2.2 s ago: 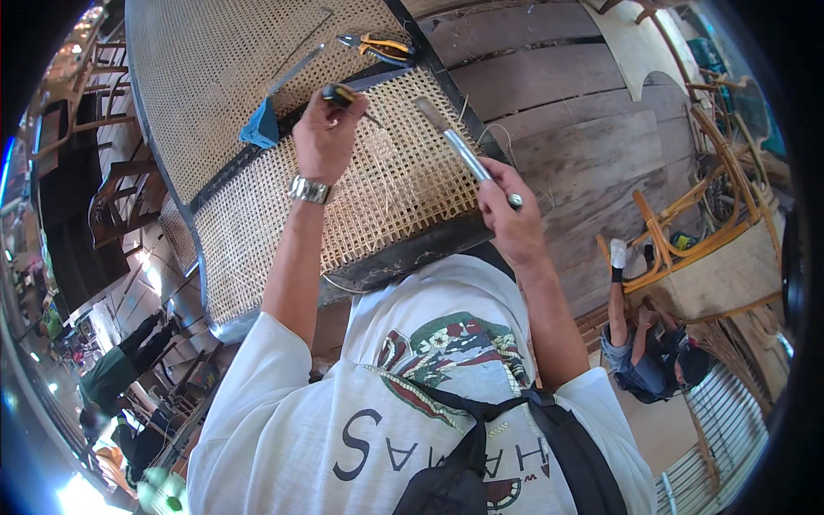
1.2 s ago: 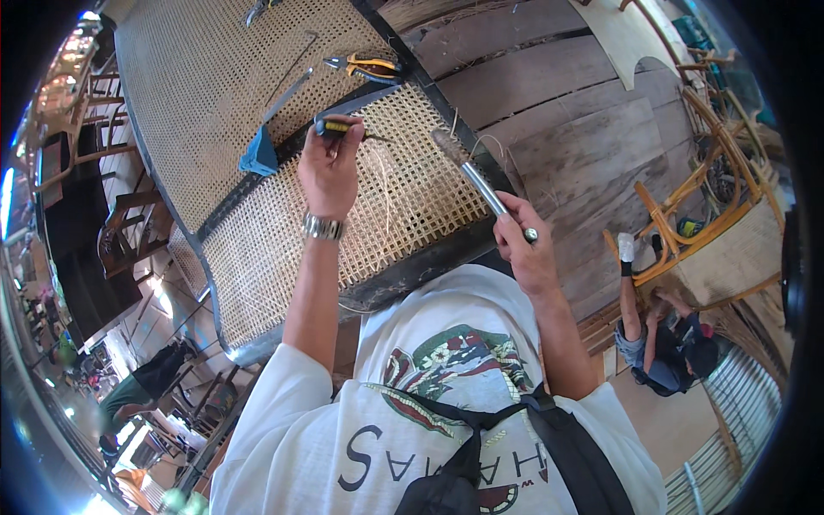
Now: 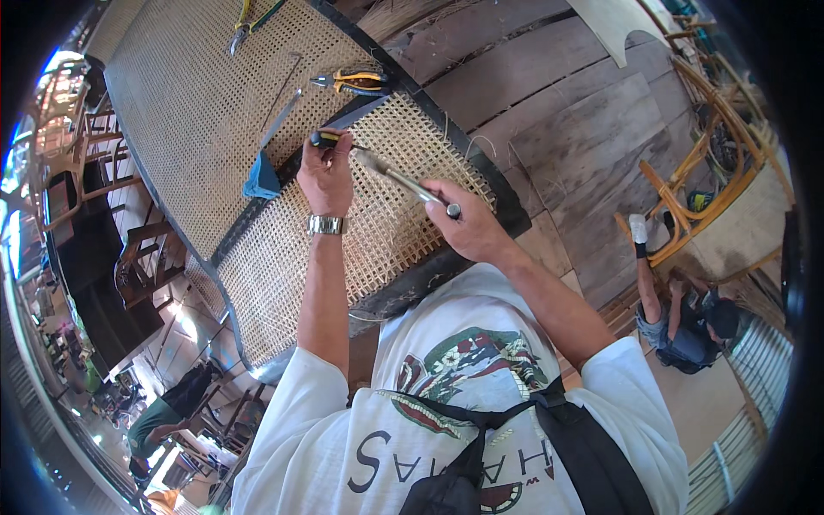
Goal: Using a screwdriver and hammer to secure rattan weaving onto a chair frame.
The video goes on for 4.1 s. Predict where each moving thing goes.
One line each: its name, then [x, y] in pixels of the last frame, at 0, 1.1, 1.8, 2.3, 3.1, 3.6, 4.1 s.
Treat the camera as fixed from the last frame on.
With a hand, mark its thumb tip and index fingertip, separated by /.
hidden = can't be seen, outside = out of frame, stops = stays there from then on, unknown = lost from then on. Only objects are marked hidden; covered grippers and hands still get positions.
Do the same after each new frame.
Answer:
black and yellow screwdriver: [333, 140] [334, 126] [340, 123] [353, 129] [355, 135] [210, 273] hidden
hammer with shiny metal handle: [404, 182] [431, 137] [443, 144] [446, 143] [449, 155] [590, 247] [553, 308]
left hand: [348, 136]/[338, 134] [349, 122]/[338, 121] [357, 124]/[347, 121] [367, 130]/[356, 126] [371, 140]/[363, 134] [187, 270]/[190, 251] [270, 170]/[251, 172]
right hand: [429, 212]/[420, 198] [448, 160]/[438, 151] [461, 165]/[454, 159] [467, 166]/[457, 159] [474, 176]/[462, 169] [597, 278]/[595, 259] [564, 322]/[562, 317]

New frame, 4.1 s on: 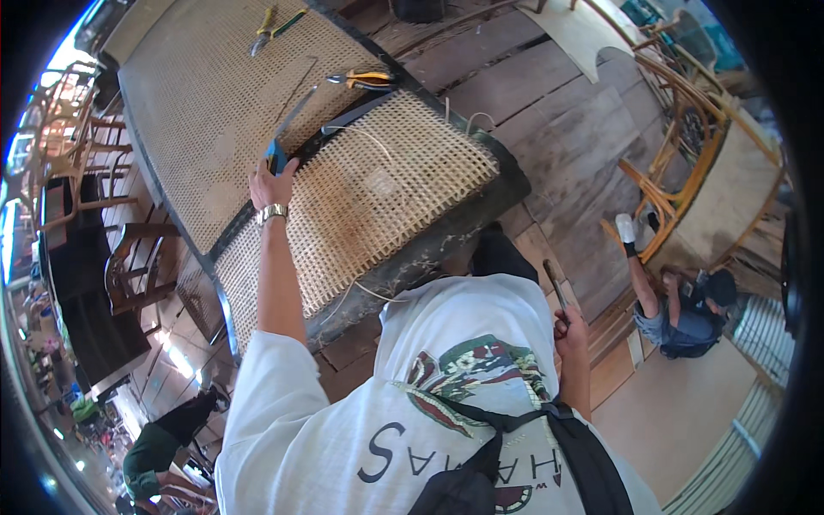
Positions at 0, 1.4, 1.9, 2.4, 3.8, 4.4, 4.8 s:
black and yellow screwdriver: hidden [305, 274] [243, 280] [354, 177] [679, 446] [534, 161] [452, 145]
hammer with shiny metal handle: [558, 294] [613, 255] [606, 254] [606, 280] [595, 248] [592, 245] [602, 255]
blue wedge block: [276, 157] [320, 289] [263, 279] [256, 196] stops
left hand: [282, 158]/[262, 161] [310, 294]/[300, 294] [253, 283]/[243, 287] [374, 177]/[368, 177] [696, 482]/[712, 454] [530, 165]/[536, 146] [360, 104]/[369, 85]
right hand: [571, 305]/[568, 301] [623, 268]/[619, 262] [616, 257]/[613, 264] [616, 287]/[612, 294] [604, 253]/[602, 257] [601, 246]/[599, 255] [611, 257]/[610, 264]

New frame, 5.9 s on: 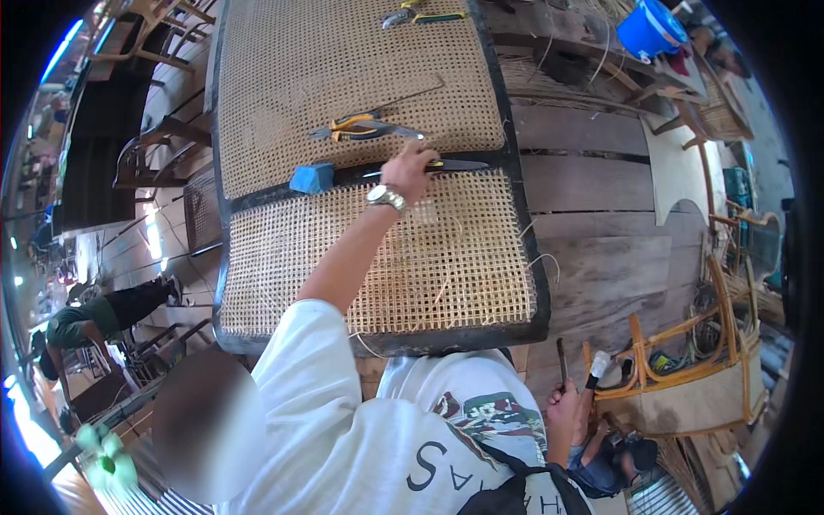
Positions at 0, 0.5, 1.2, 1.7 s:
black and yellow screwdriver: [415, 167] [391, 166] [373, 282] [231, 322]
hammer with shiny metal handle: [563, 370] [546, 374] [553, 382] [601, 383]
flat gray knife: [451, 165] [350, 140] stops
left hand: [427, 172]/[429, 157] [413, 182]/[403, 177] [374, 286]/[371, 277] [257, 335]/[252, 324]
right hand: [567, 379]/[564, 382] [553, 385]/[551, 384] [557, 391]/[557, 388] [598, 400]/[603, 391]

